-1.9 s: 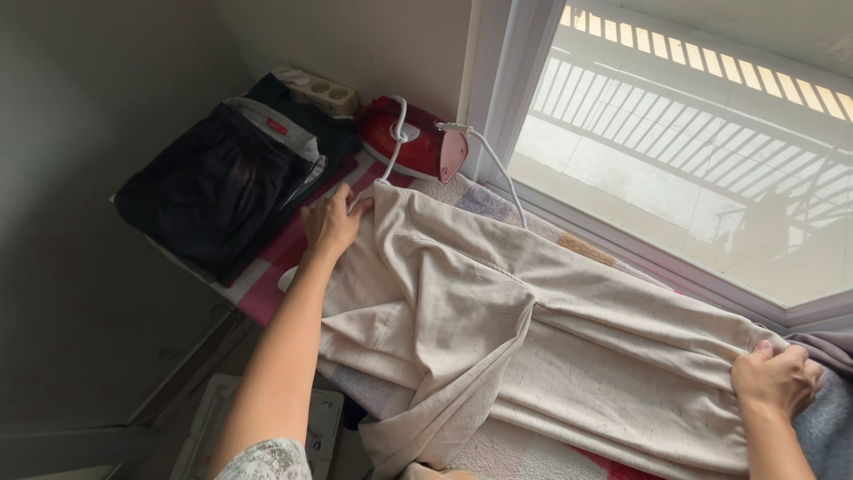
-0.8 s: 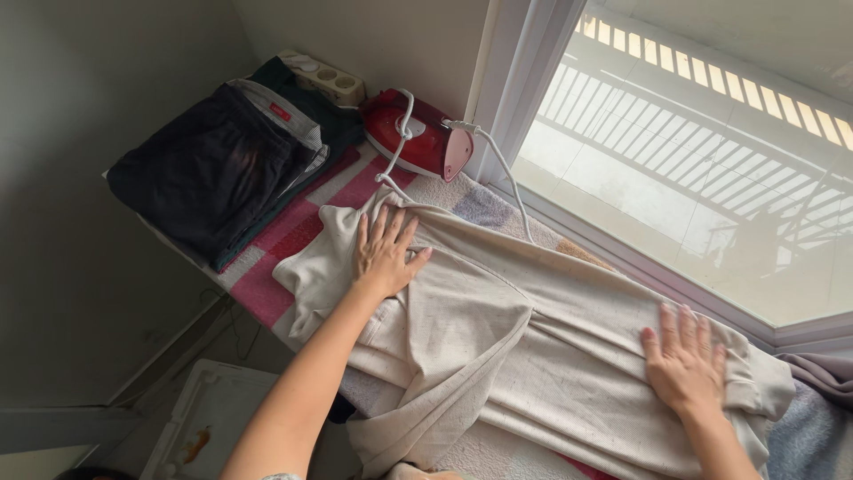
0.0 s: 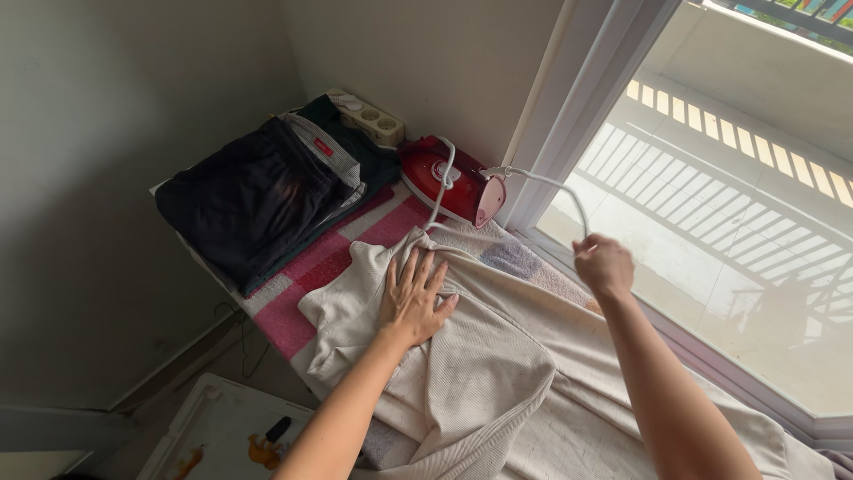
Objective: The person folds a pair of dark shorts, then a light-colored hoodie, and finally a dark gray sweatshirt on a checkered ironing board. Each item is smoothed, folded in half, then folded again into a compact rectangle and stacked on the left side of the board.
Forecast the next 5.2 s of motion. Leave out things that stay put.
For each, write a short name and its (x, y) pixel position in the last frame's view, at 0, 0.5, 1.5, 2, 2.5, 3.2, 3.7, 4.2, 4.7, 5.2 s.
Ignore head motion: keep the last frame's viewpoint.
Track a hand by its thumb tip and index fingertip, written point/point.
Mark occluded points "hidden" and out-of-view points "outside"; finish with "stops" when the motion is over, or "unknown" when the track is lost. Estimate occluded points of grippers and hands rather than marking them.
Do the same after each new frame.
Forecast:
cream half-zip sweatshirt: (533, 387) (550, 391) (542, 400) (542, 405) (565, 436) (556, 396) (543, 399) (552, 398) (552, 395) (577, 404)
left hand: (455, 296)/(444, 258) (459, 300)/(449, 262) outside/(372, 473) (320, 456)/(313, 444) (447, 296)/(460, 285) (430, 316)/(448, 294) (431, 322)/(446, 292) (433, 320)/(453, 285) (421, 301)/(447, 284) (468, 273)/(459, 267)
right hand: (573, 244)/(576, 254) (558, 354)/(567, 321) outside/(409, 469) (421, 448)/(426, 439) (476, 372)/(483, 320) (731, 454)/(742, 419) (656, 383)/(668, 379) outside/(792, 466) (775, 444)/(782, 441) outside

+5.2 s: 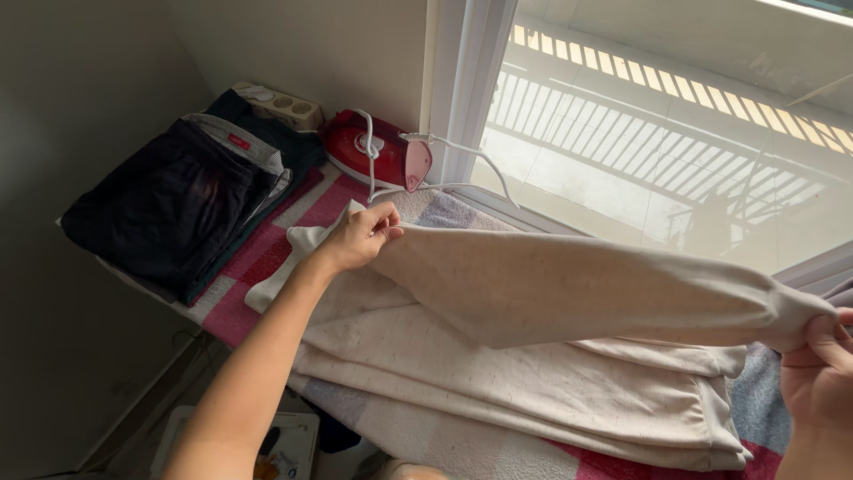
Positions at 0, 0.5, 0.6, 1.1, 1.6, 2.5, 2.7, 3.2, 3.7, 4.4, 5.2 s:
cream half-zip sweatshirt: (520, 327) (516, 335) (514, 331) (502, 337) (499, 334) (491, 336) (485, 339) (499, 343) (488, 347) (507, 342) (489, 335)
left hand: (401, 233)/(392, 228) (389, 265)/(382, 248) (383, 249)/(376, 244) (367, 238)/(338, 219) (370, 233)/(357, 228) (357, 227)/(326, 219) (348, 221)/(332, 213) (370, 269)/(392, 248) (375, 240)/(376, 239) (381, 237)/(388, 222) (391, 254)/(375, 225)
right hand: (822, 322)/(825, 317) (736, 319)/(735, 295) (724, 326)/(719, 301) (724, 344)/(737, 344) (700, 328)/(722, 335) (686, 333)/(692, 316) (625, 328)/(629, 321) (699, 362)/(700, 351) (710, 327)/(709, 334) (724, 309)/(726, 315) (673, 347)/(707, 333)

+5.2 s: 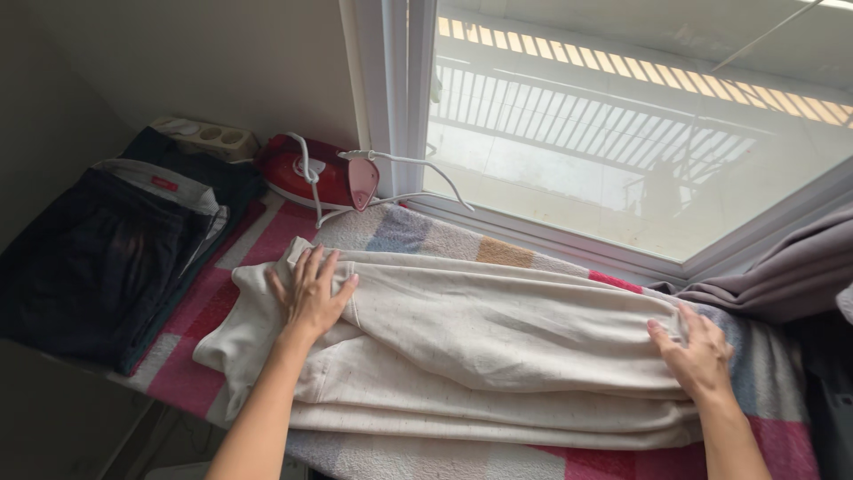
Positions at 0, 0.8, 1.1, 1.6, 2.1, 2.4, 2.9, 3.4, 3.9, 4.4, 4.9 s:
cream half-zip sweatshirt: (467, 347) (453, 344) (401, 338) (362, 336) (375, 336) (371, 346) (376, 343) (371, 333) (430, 336) (475, 356) (470, 358)
left hand: (354, 280)/(334, 252) (486, 374)/(484, 326) (431, 285)/(434, 257) (230, 292)/(293, 260) (314, 306)/(306, 301) (276, 303)/(259, 292) (289, 292)/(275, 288) (311, 304)/(327, 314) (349, 269)/(404, 249) (282, 315)/(348, 291) (355, 282)/(357, 300)
right hand: (645, 327)/(676, 307) (633, 351)/(682, 362) (490, 295)/(515, 273) (370, 336)/(376, 287) (313, 357)/(316, 309) (359, 334)/(361, 285) (421, 306)/(431, 279) (439, 312)/(443, 310) (505, 389)/(450, 370) (605, 420)/(589, 425) (450, 281)/(434, 276)

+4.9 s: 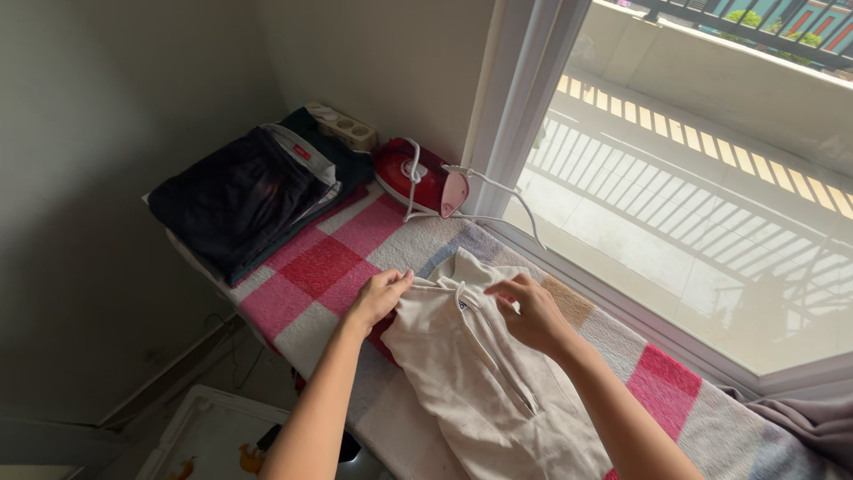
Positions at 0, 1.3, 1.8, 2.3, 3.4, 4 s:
cream half-zip sweatshirt: (493, 380) (503, 379) (497, 376) (512, 390) (519, 387) (509, 379)
left hand: (413, 274)/(408, 291) (366, 300)/(361, 298) (393, 306)/(387, 288) (420, 341)/(396, 294) (548, 450)/(544, 425) (543, 448)/(552, 428)
right hand: (498, 301)/(485, 292) (544, 264)/(534, 248) (524, 277)/(525, 269) (517, 304)/(512, 297) (534, 405)/(539, 399) (538, 402)/(552, 400)

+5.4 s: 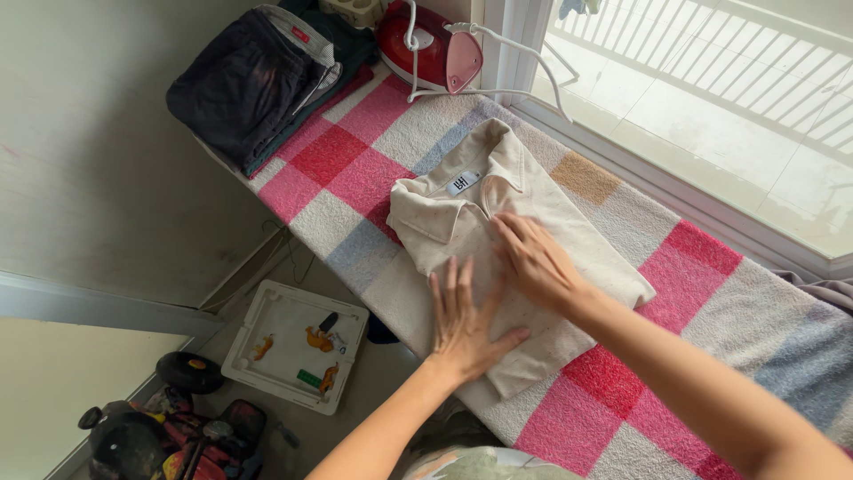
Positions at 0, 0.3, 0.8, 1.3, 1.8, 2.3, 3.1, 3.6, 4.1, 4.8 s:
cream half-zip sweatshirt: (513, 260) (513, 262) (510, 265) (511, 250) (512, 254) (511, 261) (525, 258) (445, 201) (309, 12) (286, 81)
left hand: (525, 335)/(501, 271) (487, 353)/(444, 287) (525, 321)/(489, 257) (581, 382)/(588, 330) (578, 389)/(592, 346) (551, 332)/(550, 283) (488, 282)/(485, 266) (318, 184)/(340, 147) outside (188, 66)/(176, 41)
right hand: (495, 252)/(494, 224) (560, 290)/(566, 246) (552, 246)/(557, 224) (655, 288)/(661, 291) (673, 293)/(669, 287) (555, 259)/(565, 229) (561, 246)/(569, 241) (491, 171)/(490, 165) outside (283, 107)/(309, 105)

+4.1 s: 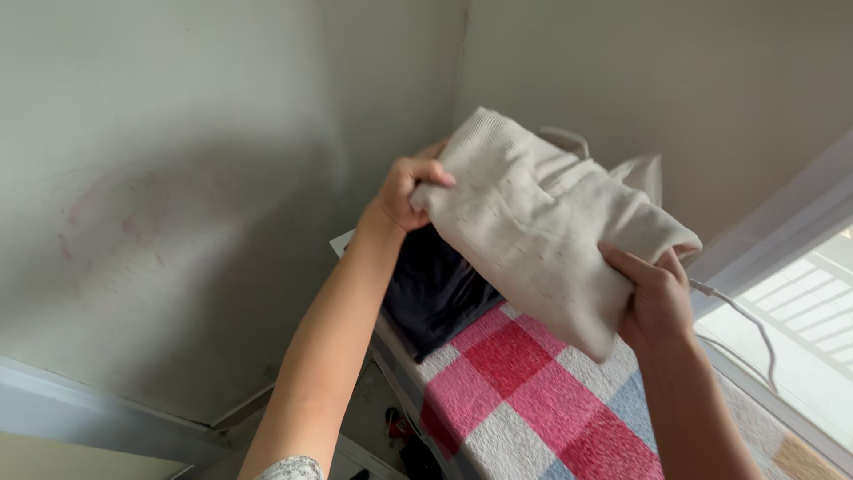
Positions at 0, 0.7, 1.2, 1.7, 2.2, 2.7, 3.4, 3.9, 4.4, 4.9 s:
cream half-zip sweatshirt: (553, 227) (464, 247) (465, 253) (453, 253) (445, 242) (478, 224) stops
left hand: (445, 175)/(479, 140) (389, 213)/(385, 185) (465, 299)/(432, 221) (467, 316)/(426, 229) (457, 303)/(427, 218) (646, 420)/(642, 368) outside outside outside outside
right hand: (611, 248)/(619, 224) (472, 286)/(485, 282) (529, 256)/(524, 266) (528, 248)/(541, 253) (567, 317)/(562, 327) outside outside outside unknown

